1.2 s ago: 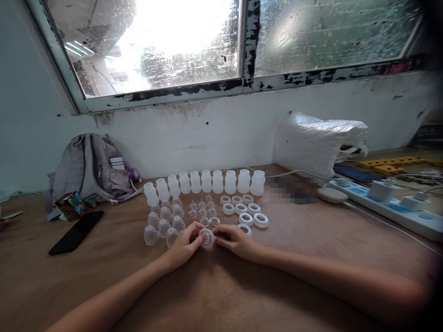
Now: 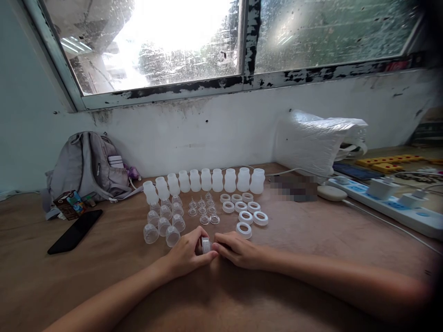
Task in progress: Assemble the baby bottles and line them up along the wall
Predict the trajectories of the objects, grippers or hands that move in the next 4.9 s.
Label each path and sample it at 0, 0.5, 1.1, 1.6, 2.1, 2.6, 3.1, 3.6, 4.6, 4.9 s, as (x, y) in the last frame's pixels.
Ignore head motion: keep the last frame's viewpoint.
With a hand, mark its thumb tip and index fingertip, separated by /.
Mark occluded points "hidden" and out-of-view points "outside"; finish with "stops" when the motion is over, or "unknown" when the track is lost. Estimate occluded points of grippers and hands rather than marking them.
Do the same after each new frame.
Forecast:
white collar with clear nipple: (206, 245) (207, 249) (208, 251) (209, 242) (208, 245) (219, 233) (216, 238) (212, 246) (213, 253) (212, 253)
frosted baby bottle body: (150, 193) (150, 193) (150, 193) (150, 193) (150, 192) (190, 247) (191, 263) (189, 266) (189, 271) (188, 272)
left hand: (215, 254)/(208, 243) (215, 258)/(206, 250) (216, 263)/(209, 247) (186, 213)/(187, 205) (152, 187)/(143, 185) (195, 244)/(196, 219) (201, 254)/(203, 242) (200, 263)/(206, 249) (202, 270)/(208, 255) (202, 268)/(207, 262)
right hand: (214, 247)/(222, 255) (220, 253)/(235, 260) (224, 253)/(237, 260) (220, 238)/(223, 243) (219, 240)/(222, 245) (231, 228)/(229, 230) (229, 233)/(225, 233) (224, 239)/(224, 243) (222, 246)/(234, 255) (221, 247)/(231, 255)

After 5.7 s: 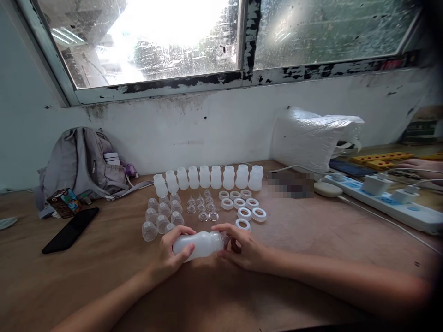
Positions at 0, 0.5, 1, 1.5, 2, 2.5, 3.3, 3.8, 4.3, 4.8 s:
white collar with clear nipple: (219, 242) (225, 247) (225, 248) (225, 250) (225, 258) (224, 259) (216, 236) (218, 241) (222, 245) (222, 261)
frosted baby bottle body: (195, 245) (201, 252) (203, 254) (202, 254) (204, 259) (202, 262) (196, 246) (198, 250) (199, 253) (199, 265)
clear dome cap: (177, 219) (177, 219) (177, 219) (177, 219) (177, 219) (179, 221) (236, 221) (229, 238) (231, 244) (231, 261)
left hand: (193, 243)/(194, 237) (200, 264)/(201, 241) (201, 266)/(206, 247) (203, 266)/(200, 243) (204, 271)/(204, 248) (203, 274)/(204, 252) (197, 256)/(194, 238) (199, 260)/(197, 242) (200, 263)/(199, 245) (199, 277)/(200, 260)
right hand: (221, 253)/(215, 230) (222, 244)/(217, 239) (217, 241)/(223, 247) (224, 266)/(222, 245) (213, 230)/(216, 236) (182, 221)/(174, 216) (245, 216)/(239, 214) (237, 236)/(232, 233) (236, 249)/(228, 237) (235, 271)/(232, 256)

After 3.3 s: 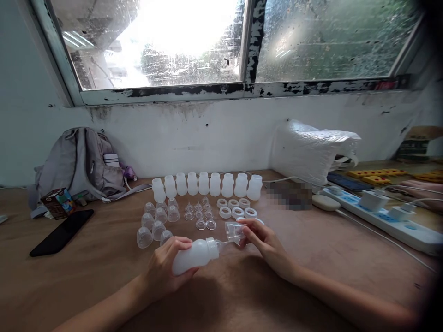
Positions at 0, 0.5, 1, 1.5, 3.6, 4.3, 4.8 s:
white collar with clear nipple: (214, 247) (216, 253) (219, 258) (219, 274) (144, 187) stops
frosted baby bottle body: (192, 256) (194, 261) (196, 265) (195, 278) (147, 198) stops
clear dome cap: (235, 232) (227, 250) (229, 256) (228, 275) (142, 181) stops
white collar ring: (241, 237) (241, 237) (241, 237) (241, 237) (241, 237) (247, 238) (237, 224)
clear silicone nipple: (201, 223) (201, 223) (201, 223) (201, 223) (201, 223) (203, 223) (223, 252)
left hand: (193, 268)/(191, 248) (195, 272)/(194, 252) (195, 275)/(196, 256) (194, 290)/(196, 273) (146, 189)/(140, 182) (208, 237)/(208, 223) (218, 263)/(227, 246)
right hand: (244, 228)/(238, 224) (235, 248)/(230, 244) (234, 262)/(226, 248) (232, 286)/(229, 269) (240, 220)/(237, 222) (243, 244)/(235, 234) (237, 232)/(230, 217)

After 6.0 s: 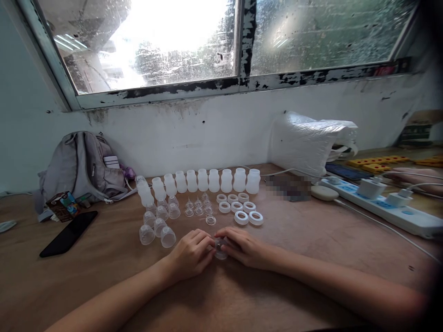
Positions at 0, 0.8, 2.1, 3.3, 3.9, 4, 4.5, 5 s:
frosted baby bottle body: (159, 189) (159, 189) (159, 189) (159, 189) (159, 189) (159, 189) (161, 190) (161, 178)
white collar ring: (221, 250) (216, 242) (221, 246) (205, 236) (206, 237) (209, 234) stops
clear silicone nipple: (219, 246) (216, 241) (218, 246) (211, 236) (212, 237) (215, 234) stops
left hand: (213, 251)/(215, 250) (212, 238)/(211, 238) (220, 254)/(218, 245) (206, 231)/(208, 230) (217, 241)/(215, 232) (215, 237)/(214, 224) (160, 177)/(159, 179) (158, 170)/(157, 172)
right hand: (224, 249)/(217, 241) (223, 239)/(217, 226) (223, 245)/(223, 242) (217, 233)/(215, 233) (217, 238)/(219, 241) (219, 234)/(222, 238) (221, 229)/(223, 233) (220, 230)/(223, 235)

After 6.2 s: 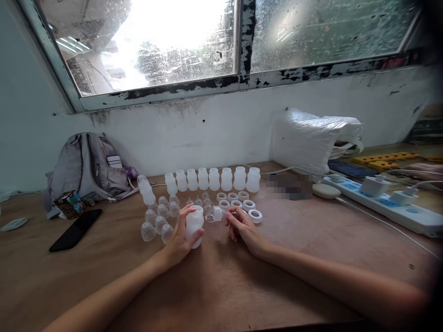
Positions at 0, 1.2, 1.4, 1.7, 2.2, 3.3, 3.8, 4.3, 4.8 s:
frosted baby bottle body: (195, 227) (199, 227) (198, 228) (198, 229) (201, 231) (204, 240) (202, 235) (224, 239) (221, 229)
clear dome cap: (167, 234) (167, 234) (167, 234) (167, 234) (167, 234) (167, 234) (167, 234) (167, 234) (184, 227)
white collar ring: (217, 214) (218, 219) (218, 219) (218, 221) (220, 223) (222, 233) (218, 225) (215, 215) (211, 210)
clear silicone nipple: (224, 214) (224, 218) (224, 217) (224, 220) (226, 222) hidden hidden (211, 207) (207, 203)
left hand: (201, 231)/(196, 211) (202, 235)/(200, 222) (200, 230)/(200, 223) (199, 227)/(200, 226) (200, 225)/(202, 227) (205, 249)/(204, 232) (202, 247)/(204, 227) (198, 256)/(211, 235) (176, 233)/(179, 223)
right hand: (227, 212)/(229, 216) (228, 214)/(230, 218) (227, 213)/(228, 217) (227, 214)/(230, 222) (227, 211)/(232, 224) (220, 228)/(215, 225) (220, 221)/(215, 217) (221, 219)/(215, 219) (219, 224)/(216, 210)

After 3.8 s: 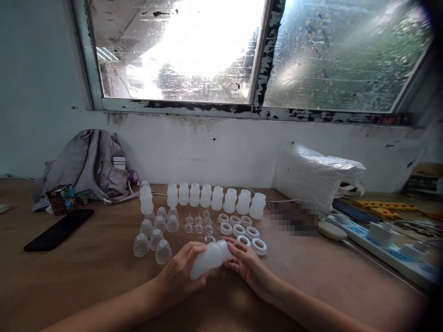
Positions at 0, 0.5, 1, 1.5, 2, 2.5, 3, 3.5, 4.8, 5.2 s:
frosted baby bottle body: (207, 259) (232, 268) (229, 255) (226, 254) (224, 264) (224, 271) (224, 268) (175, 198) (161, 204) (161, 204)
clear dome cap: (163, 252) (163, 252) (184, 246) (184, 238) (191, 257) (189, 267) (188, 264) (172, 181) hidden (160, 188)
white collar ring: (225, 250) (222, 237) (219, 231) (207, 243) (202, 259) (200, 268) (201, 265) (173, 187) hidden (160, 193)
clear silicone nipple: hidden (219, 228) (215, 223) (199, 241) (194, 258) (192, 267) (192, 264) (172, 181) hidden (160, 188)
left hand: (205, 273)/(210, 250) (202, 285)/(220, 260) (178, 252)/(183, 241) (187, 249)/(185, 231) (196, 267)/(198, 248) (196, 283)/(198, 259) (195, 277)/(199, 255) (177, 187)/(175, 176) (180, 195)/(180, 184) (219, 267)/(222, 242)
right hand: (229, 246)/(222, 239) (230, 244)/(222, 242) (227, 249)/(223, 231) (224, 254)/(221, 243) (220, 269)/(215, 252) (219, 281)/(216, 261) (219, 273)/(215, 258) (221, 241)/(221, 244) (220, 254)/(220, 261) (234, 236)/(230, 226)

